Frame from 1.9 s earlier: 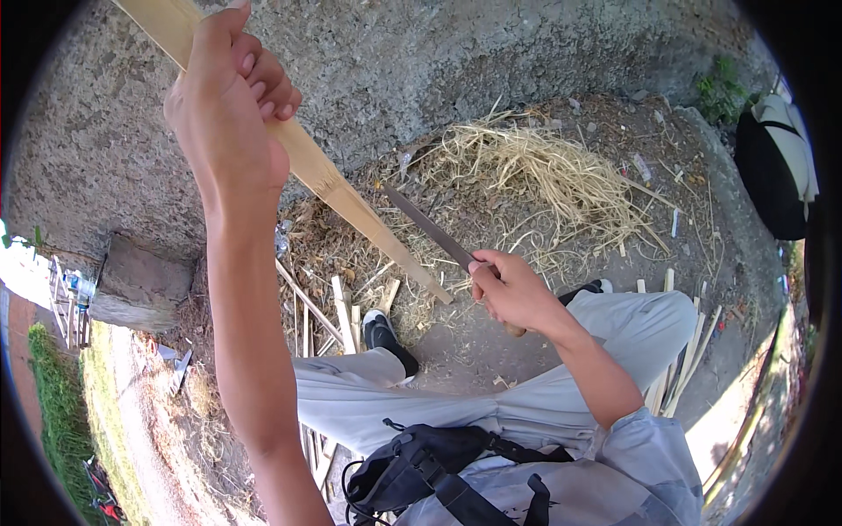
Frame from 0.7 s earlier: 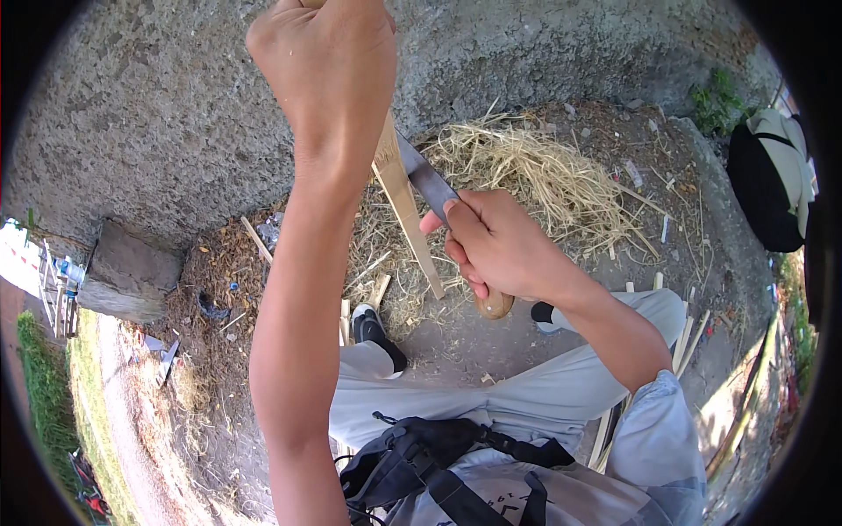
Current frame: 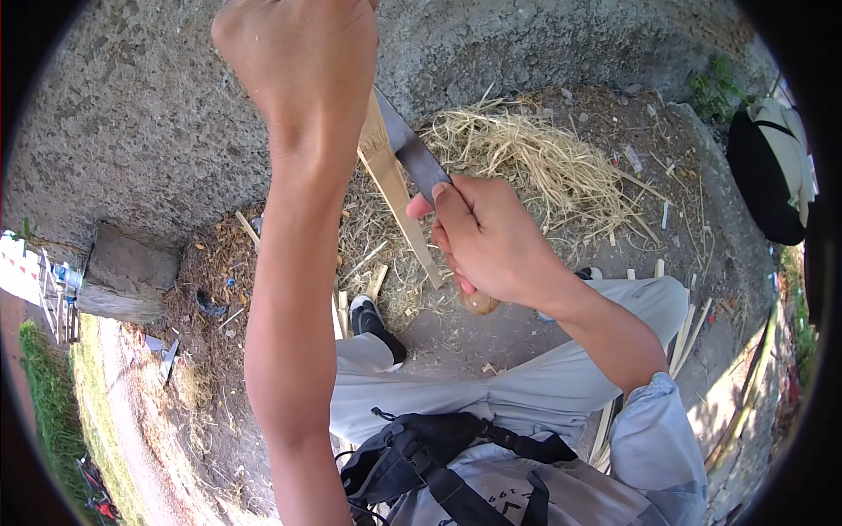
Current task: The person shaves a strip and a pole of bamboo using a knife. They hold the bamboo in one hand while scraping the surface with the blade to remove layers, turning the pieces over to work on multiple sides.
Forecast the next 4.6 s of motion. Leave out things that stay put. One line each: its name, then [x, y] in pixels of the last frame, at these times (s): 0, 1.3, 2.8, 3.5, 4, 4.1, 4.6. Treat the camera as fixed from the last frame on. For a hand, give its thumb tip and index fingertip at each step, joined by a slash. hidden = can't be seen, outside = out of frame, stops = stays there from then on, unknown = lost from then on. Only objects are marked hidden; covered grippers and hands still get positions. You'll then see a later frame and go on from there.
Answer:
long split bamboo strip: [379, 158] [380, 136] [328, 146] [356, 147] [309, 156] stops
knife with wooden handle: [433, 184] [431, 177] [424, 252] [426, 229] [405, 249] [405, 253] [422, 275]
left hand: outside outside outside outside outside/[188, 52] stops
right hand: [439, 196]/[421, 229] [443, 218]/[441, 241] [432, 281]/[438, 294] [439, 266]/[434, 274] [423, 289]/[428, 298] [423, 295]/[428, 301] [433, 304]/[439, 306]

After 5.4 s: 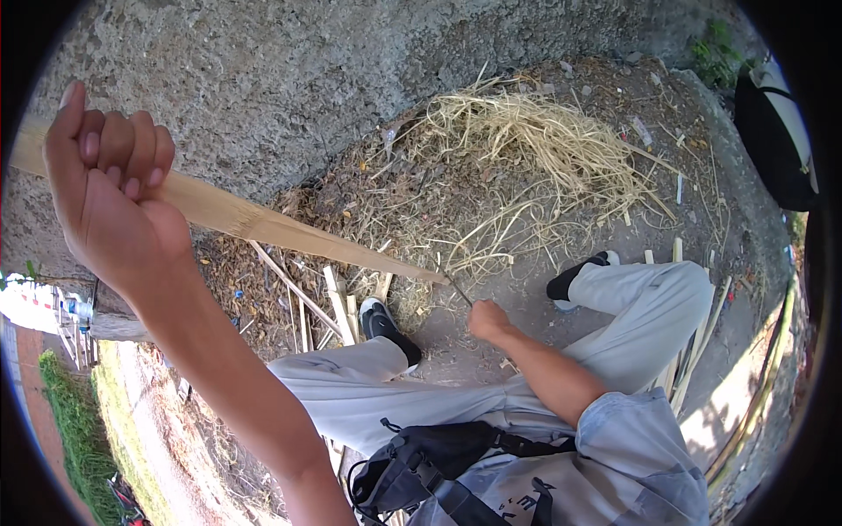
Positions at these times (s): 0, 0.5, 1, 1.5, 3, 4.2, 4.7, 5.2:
long split bamboo strip: [247, 221] [239, 228] [244, 225] [211, 227] [426, 80] [377, 76] [400, 89] [565, 143]
knife with wooden handle: [460, 292] [469, 296] [473, 299] [469, 288] [419, 119] [428, 180] [429, 182] [657, 97]
left hand: [81, 91]/[85, 168] [75, 104]/[75, 178] [76, 96]/[77, 172] [78, 96]/[103, 163] [377, 162]/[361, 113] [334, 98]/[287, 66] [253, 101]/[269, 88] [329, 216]/[315, 207]
right hand: [474, 315]/[476, 315] [486, 319]/[483, 317] [490, 325]/[491, 324] [481, 309]/[489, 315] [405, 228]/[434, 222] [390, 239]/[426, 236] [392, 233]/[424, 228] [630, 83]/[612, 100]

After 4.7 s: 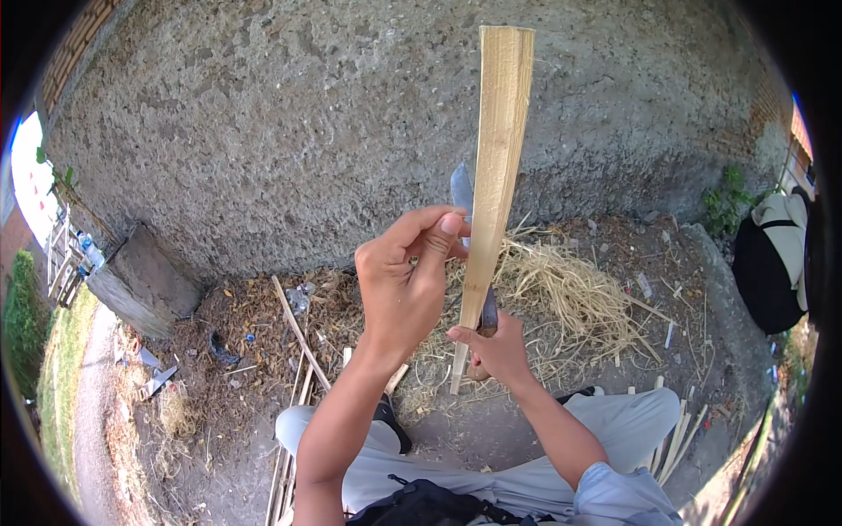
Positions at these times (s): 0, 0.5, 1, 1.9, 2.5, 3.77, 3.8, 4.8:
long split bamboo strip: [487, 230] [581, 289] [528, 330] [516, 325] [516, 326] [502, 327] stops
knife with wooden handle: [487, 300] [647, 261] [647, 322] [635, 323] [634, 322] [624, 302] stops
left hand: [456, 220]/[458, 214] [395, 303]/[383, 293] [386, 332]/[352, 321] [359, 320]/[364, 320] [343, 322]/[350, 319] [368, 321]/[371, 323] [367, 321]/[369, 322] [372, 319]/[376, 318]
right hand: [452, 328]/[473, 332] [631, 252]/[618, 262] [662, 308]/[642, 311] [645, 312]/[633, 315] [645, 314]/[632, 316] [626, 313]/[615, 314] [624, 311]/[614, 313] [613, 316]/[611, 319]

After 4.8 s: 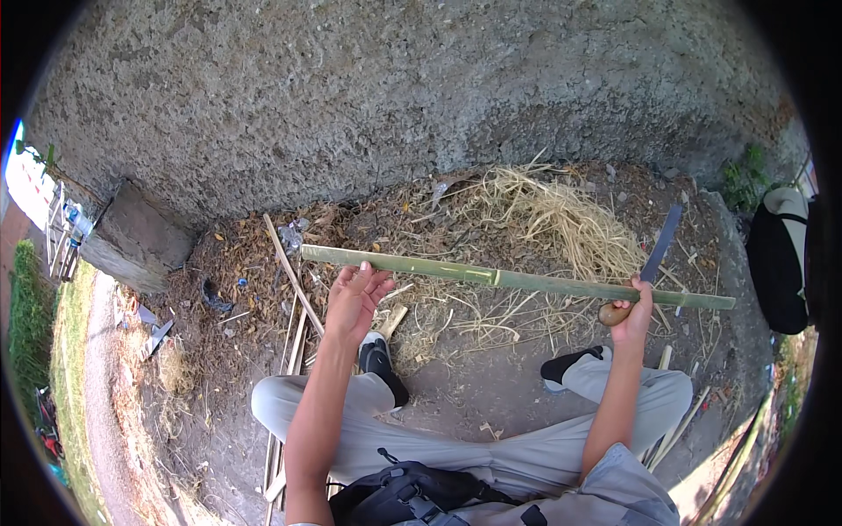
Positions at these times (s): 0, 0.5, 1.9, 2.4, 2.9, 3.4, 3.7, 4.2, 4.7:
long split bamboo strip: [513, 280] [514, 278] [529, 254] [511, 279] [530, 273] [535, 292] [521, 303] [517, 306] [523, 300]
knife with wooden handle: [650, 267] [647, 266] [666, 274] [658, 270] [671, 279] [666, 277] [657, 273] stops
left hand: [364, 263]/[368, 260] [404, 273]/[416, 284] [363, 251]/[356, 247] [340, 253]/[355, 261] [356, 256]/[365, 271] [390, 278]/[377, 248] [446, 310]/[441, 292] [435, 303]/[437, 299] [357, 258]/[360, 262]
right hand: [637, 278]/[635, 281] [633, 276]/[628, 284] [655, 280]/[651, 292] [642, 277]/[640, 285] [658, 280]/[653, 289] [649, 279]/[645, 293] [641, 279]/[637, 292] [639, 280]/[634, 294] [645, 280]/[641, 293]

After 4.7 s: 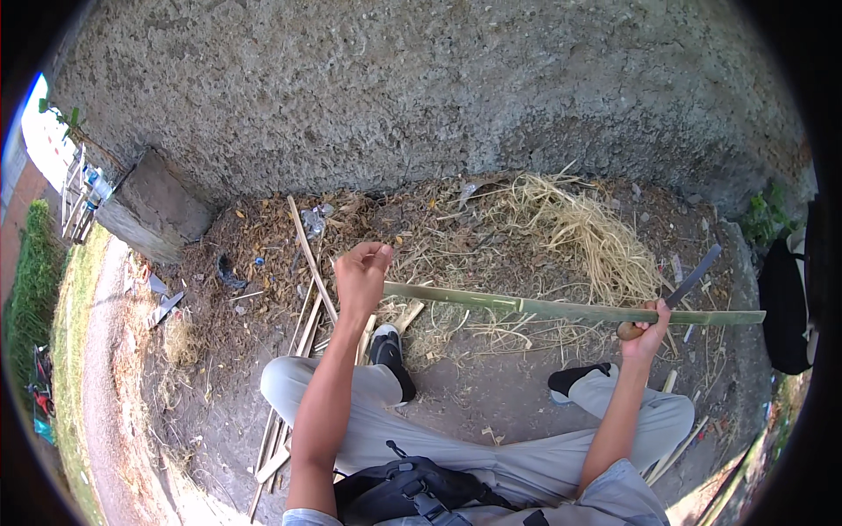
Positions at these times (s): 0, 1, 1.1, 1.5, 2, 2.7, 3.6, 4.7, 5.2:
long split bamboo strip: [542, 308] [543, 275] [542, 280] [498, 283] [438, 300] [338, 299] [389, 279] [381, 314] [393, 306]
knife with wooden handle: [676, 295] [675, 299] [674, 299] [638, 294] [584, 296] [509, 368] [491, 351] [439, 344] [431, 338]
left hand: [385, 248]/[387, 253] [451, 301]/[433, 269] [453, 291]/[444, 265] [399, 241]/[422, 251] [341, 255]/[344, 280] [212, 284]/[222, 317] [317, 217]/[316, 251] [307, 292]/[300, 317] [317, 288]/[304, 305]
right hand: [662, 301]/[657, 314] [677, 299]/[664, 306] [678, 300]/[663, 306] [658, 302]/[632, 305] [590, 305]/[575, 311] [488, 386]/[502, 398] [489, 364]/[491, 379] [448, 356]/[445, 367] [442, 354]/[440, 368]

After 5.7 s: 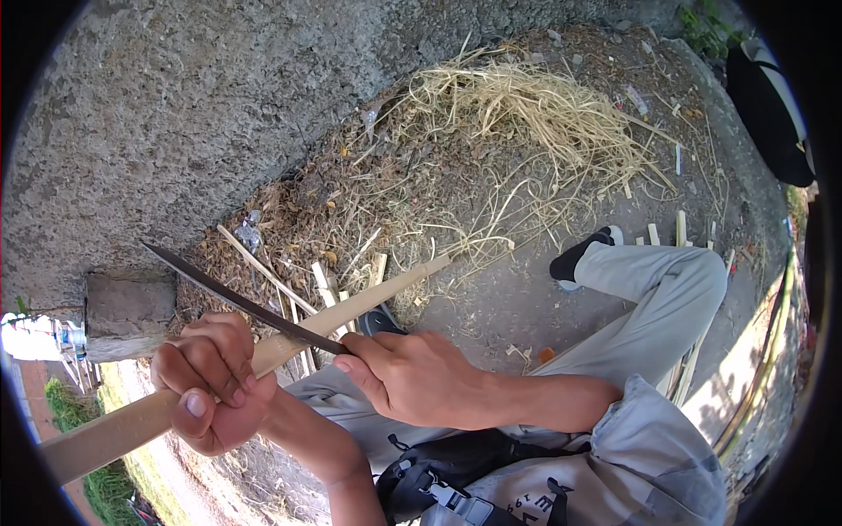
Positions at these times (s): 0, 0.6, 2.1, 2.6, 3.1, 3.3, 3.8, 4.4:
long split bamboo strip: [274, 351] [260, 352] [275, 338] [274, 337] [267, 338] [264, 334] [254, 340] [255, 336]
knife with wooden handle: [303, 334] [356, 307] [398, 286] [415, 281] [447, 274] [431, 281] [468, 281] [456, 284]
left hand: [195, 392]/[202, 397] [187, 383]/[194, 389] [180, 378]/[186, 384] [190, 389]/[193, 391] [182, 372]/[188, 379] [178, 364]/[185, 374] [177, 358]/[184, 366] [178, 356]/[186, 366]
right hand: [355, 365]/[367, 353] [374, 323]/[393, 335] [418, 304]/[428, 312] [432, 291]/[441, 303] [454, 285]/[464, 302] [451, 292]/[458, 306] [474, 293]/[483, 309] [471, 296]/[477, 305]

